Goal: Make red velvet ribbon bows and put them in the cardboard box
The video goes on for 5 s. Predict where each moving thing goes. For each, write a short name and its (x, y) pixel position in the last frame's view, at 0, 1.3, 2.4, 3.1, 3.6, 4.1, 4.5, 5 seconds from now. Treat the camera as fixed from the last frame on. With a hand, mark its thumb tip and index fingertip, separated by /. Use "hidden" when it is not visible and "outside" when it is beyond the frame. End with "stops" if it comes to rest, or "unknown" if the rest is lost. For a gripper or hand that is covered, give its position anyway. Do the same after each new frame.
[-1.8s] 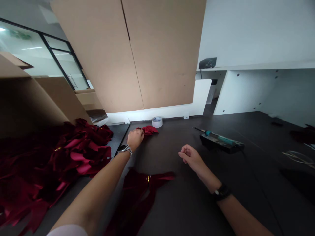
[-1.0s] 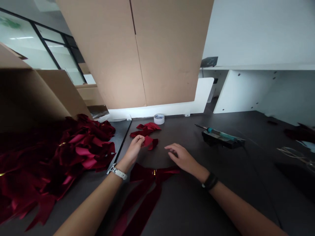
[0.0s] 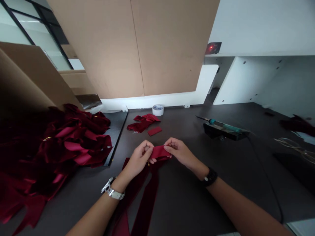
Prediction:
red velvet bow with gold tie: (150, 165) (150, 165) (150, 165) (150, 165) (149, 166) (161, 172) (160, 171) (161, 167)
short red velvet strip: (159, 152) (159, 152) (162, 147) (162, 146) (171, 139) (166, 164) (163, 166) (163, 160)
left hand: (156, 147)/(153, 151) (159, 157)/(160, 149) (156, 151)/(155, 153) (158, 150)/(156, 154) (145, 171)/(147, 161) (157, 176)/(165, 176) (157, 170)/(161, 164) (165, 172)/(162, 163)
right hand: (163, 147)/(166, 148) (163, 151)/(165, 145) (161, 150)/(165, 142) (162, 147)/(158, 146) (170, 138)/(171, 143) (165, 171)/(165, 169) (161, 169)/(163, 168) (161, 166)/(161, 166)

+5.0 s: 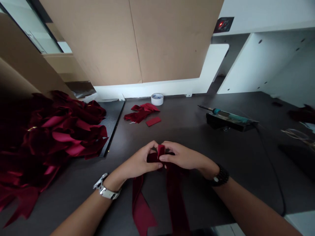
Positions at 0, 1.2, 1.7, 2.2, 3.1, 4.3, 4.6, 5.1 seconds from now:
red velvet bow with gold tie: (159, 159) (166, 157) (170, 157) (169, 158) (157, 153) (152, 155) (154, 153) (158, 151)
short red velvet strip: (161, 152) (160, 144) (161, 147) (161, 147) (157, 148) (155, 150) (156, 148) (158, 147)
left hand: (163, 165)/(160, 155) (158, 156)/(159, 156) (162, 160)/(166, 156) (162, 160)/(165, 156) (156, 151)/(154, 152) (158, 150)/(156, 153) (158, 149)/(156, 153) (159, 150)/(159, 151)
right hand: (159, 158)/(159, 158) (157, 145)/(162, 150) (159, 149)/(163, 150) (159, 147)/(164, 148) (164, 158)/(160, 162) (157, 152)/(158, 154) (157, 150)/(162, 152) (159, 150)/(161, 142)

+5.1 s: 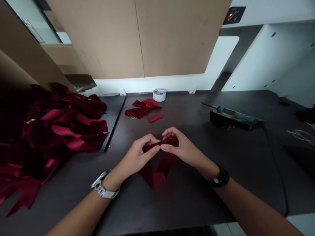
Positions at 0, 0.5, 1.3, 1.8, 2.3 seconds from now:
red velvet bow with gold tie: (160, 148) (160, 149) (155, 140) (152, 136) (134, 125)
short red velvet strip: (160, 144) (160, 145) (149, 137) (147, 135) (129, 126)
teal soldering iron on black stand: (235, 119) (235, 119) (235, 119) (231, 119) (229, 134)
left hand: (161, 147)/(160, 148) (161, 147)/(152, 149) (151, 138)/(144, 142) (147, 135)/(142, 139) (130, 127)/(127, 131)
right hand: (161, 147)/(163, 139) (159, 148)/(163, 147) (219, 131)/(233, 127) (214, 119)/(225, 116) (198, 139)/(204, 129)

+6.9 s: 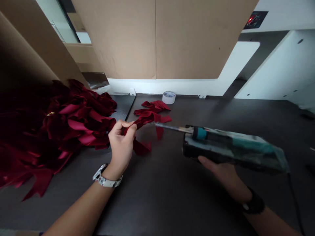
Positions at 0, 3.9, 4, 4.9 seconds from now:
teal soldering iron on black stand: (231, 148) (255, 129) stops
red velvet bow with gold tie: hidden (51, 109) (43, 95) (171, 166)
left hand: (135, 125)/(133, 129) (54, 108)/(40, 108) (47, 97)/(37, 97) (173, 157)/(171, 153)

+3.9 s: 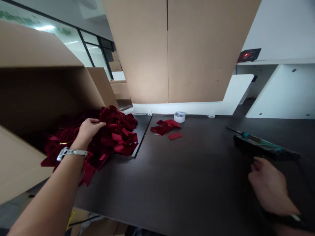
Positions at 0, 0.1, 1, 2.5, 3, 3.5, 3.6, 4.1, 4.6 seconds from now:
red velvet bow with gold tie: (105, 125) (105, 117) (182, 174) stops
short red velvet strip: (175, 136) (175, 136) (175, 136) (174, 142) (187, 154) stops
left hand: (106, 124)/(100, 124) (105, 118)/(101, 118) (184, 167)/(182, 163) (173, 140)/(173, 143) (188, 161)/(183, 154) (186, 157)/(185, 160) (186, 156)/(185, 160) (186, 157)/(186, 161) (187, 156)/(184, 159)

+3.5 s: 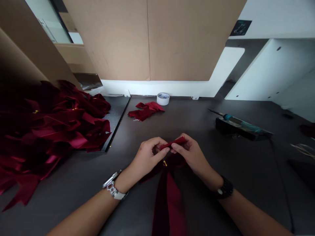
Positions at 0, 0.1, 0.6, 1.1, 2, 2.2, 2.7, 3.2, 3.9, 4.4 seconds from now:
red velvet bow with gold tie: (165, 165) (165, 165) (165, 165) (165, 165) (165, 165) (165, 165) (167, 165) (168, 157) (169, 163) (168, 162)
short red velvet strip: (172, 144) (171, 143) (172, 144) (170, 143) (172, 141) (175, 143) (176, 155) (177, 152) (176, 156) (174, 156)
left hand: (168, 148)/(168, 151) (168, 147)/(167, 151) (169, 149)/(168, 152) (170, 148)/(166, 150) (170, 146)/(167, 150) (172, 147)/(168, 151) (164, 168)/(167, 160) (166, 160)/(169, 153) (166, 165)/(172, 159) (173, 171)/(172, 159)
right hand: (171, 144)/(176, 146) (173, 142)/(177, 144) (174, 140)/(180, 145) (177, 137)/(182, 145) (177, 138)/(168, 139) (169, 146)/(172, 148) (174, 162)/(167, 149) (172, 159)/(171, 155) (172, 164)/(172, 161) (169, 165)/(171, 162)

